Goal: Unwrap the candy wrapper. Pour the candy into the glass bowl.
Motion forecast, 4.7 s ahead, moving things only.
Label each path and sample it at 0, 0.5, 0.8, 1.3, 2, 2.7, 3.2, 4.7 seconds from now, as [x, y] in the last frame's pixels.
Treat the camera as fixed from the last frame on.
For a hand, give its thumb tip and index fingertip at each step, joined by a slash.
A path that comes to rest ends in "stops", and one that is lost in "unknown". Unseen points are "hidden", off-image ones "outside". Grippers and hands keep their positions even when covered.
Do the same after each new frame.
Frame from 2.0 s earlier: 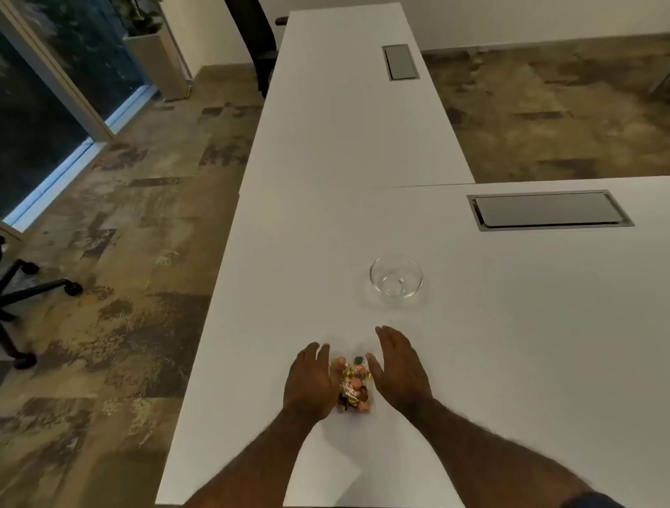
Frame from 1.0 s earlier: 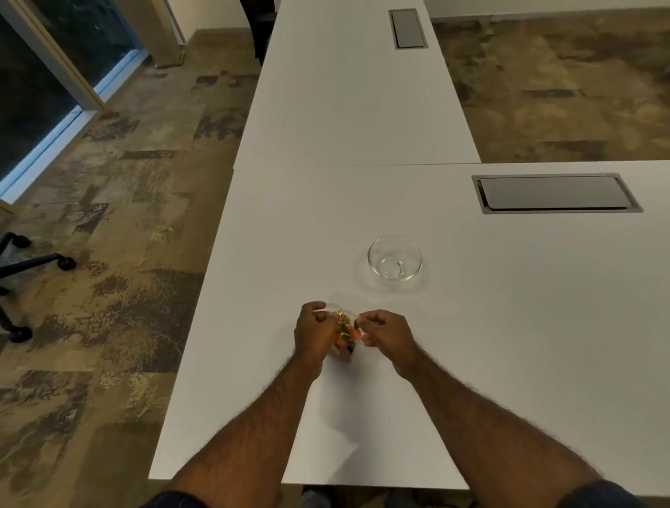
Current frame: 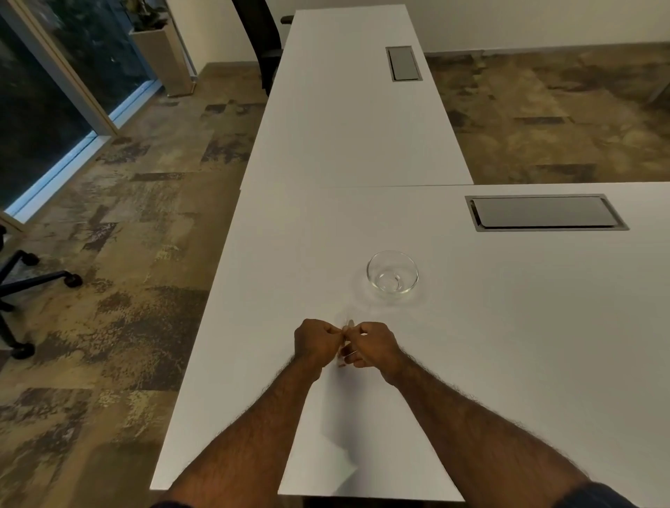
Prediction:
clear plastic candy bag: [347, 345] [343, 349] [340, 351] [345, 355] [350, 352] [352, 352] [351, 344] [426, 282]
gold and orange wrapped candies: [347, 352] [343, 359] [340, 359] [346, 364] [350, 364] [352, 363] [351, 345] [424, 284]
left hand: [347, 330]/[343, 343] [347, 350]/[339, 351] [345, 351]/[336, 351] [335, 351]/[339, 352] [342, 346]/[344, 353] [342, 347]/[343, 354] [331, 338]/[330, 342] [380, 265]/[373, 265]
right hand: [346, 326]/[346, 343] [356, 340]/[350, 346] [345, 337]/[345, 345] [345, 342]/[343, 349] [352, 336]/[359, 343] [354, 338]/[365, 346] [369, 329]/[380, 337] [423, 299]/[412, 291]

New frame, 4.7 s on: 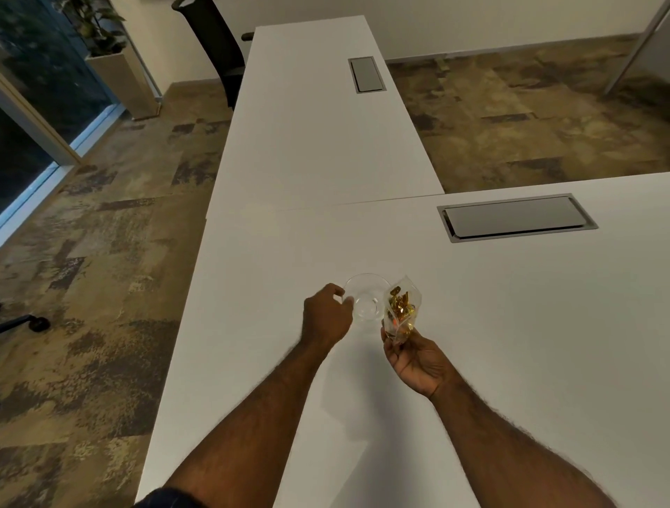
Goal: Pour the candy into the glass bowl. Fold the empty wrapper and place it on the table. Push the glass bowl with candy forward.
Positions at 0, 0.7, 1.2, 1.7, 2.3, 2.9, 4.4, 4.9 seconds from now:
clear plastic candy bag: [401, 309] [399, 291] [376, 300] [373, 286] [362, 262] [339, 362] [352, 416] [352, 416]
gold and orange wrapped candies: [400, 310] [403, 297] [370, 303] stops
left hand: [351, 297]/[344, 296] [359, 315]/[351, 307] [358, 313]/[351, 307] [360, 312]/[350, 306] [346, 302]/[342, 294] [328, 386]/[315, 347] [342, 350]/[325, 320] [338, 285]/[348, 282]
right hand: [400, 326]/[388, 319] [410, 303]/[403, 301] [391, 294]/[389, 293] [380, 270]/[382, 271] [383, 287]/[388, 283] [351, 389]/[355, 391] [370, 343]/[382, 319] [390, 287]/[384, 285]

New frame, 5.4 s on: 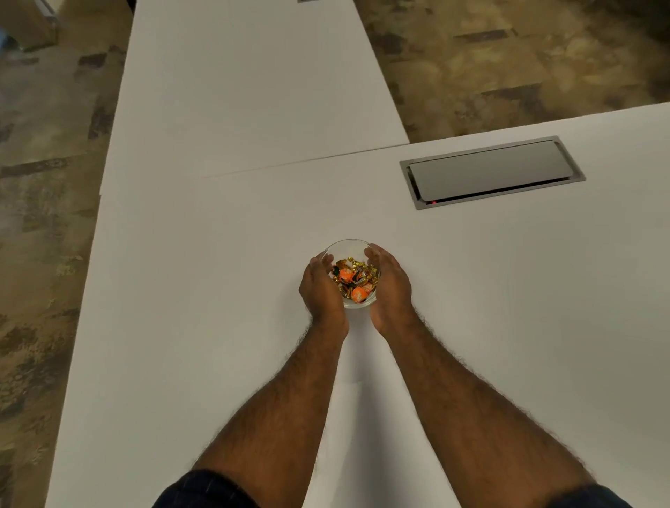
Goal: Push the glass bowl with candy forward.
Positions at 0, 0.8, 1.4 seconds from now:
gold and orange wrapped candies: [354, 280] [546, 235] [547, 247]
small glass bowl: [352, 273] [547, 225] [550, 239]
left hand: [314, 265]/[327, 255] [520, 208]/[525, 206] [529, 218]/[528, 220]
right hand: [373, 258]/[366, 248] [575, 216]/[572, 208] [584, 231]/[571, 227]

